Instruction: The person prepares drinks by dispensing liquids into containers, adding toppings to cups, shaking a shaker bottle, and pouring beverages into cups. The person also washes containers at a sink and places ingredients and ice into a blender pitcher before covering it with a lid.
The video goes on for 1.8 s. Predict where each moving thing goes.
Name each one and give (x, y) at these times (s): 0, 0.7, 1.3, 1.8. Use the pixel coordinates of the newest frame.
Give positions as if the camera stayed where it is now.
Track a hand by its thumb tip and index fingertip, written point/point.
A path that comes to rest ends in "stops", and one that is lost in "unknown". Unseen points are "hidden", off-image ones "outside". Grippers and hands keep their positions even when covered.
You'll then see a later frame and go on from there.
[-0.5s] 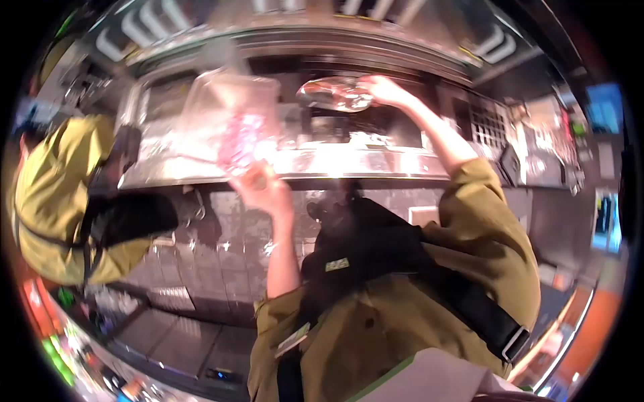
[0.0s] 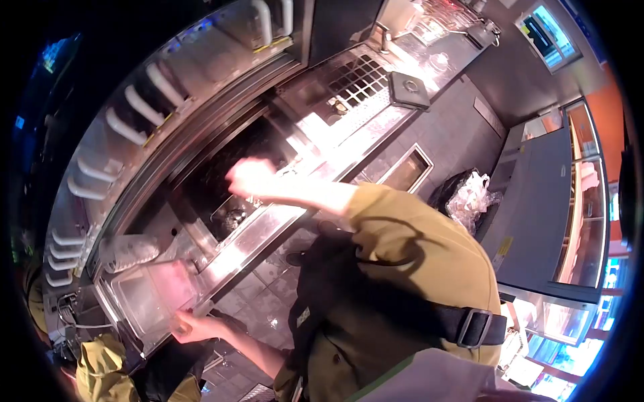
clear blender pitcher: (156, 296) (189, 346) outside outside
black square blender lid: (409, 90) (404, 64) outside outside
left hand: (178, 312)/(171, 325) (220, 397)/(225, 395) outside outside
right hand: (243, 185)/(243, 179) (418, 60)/(416, 54) outside outside

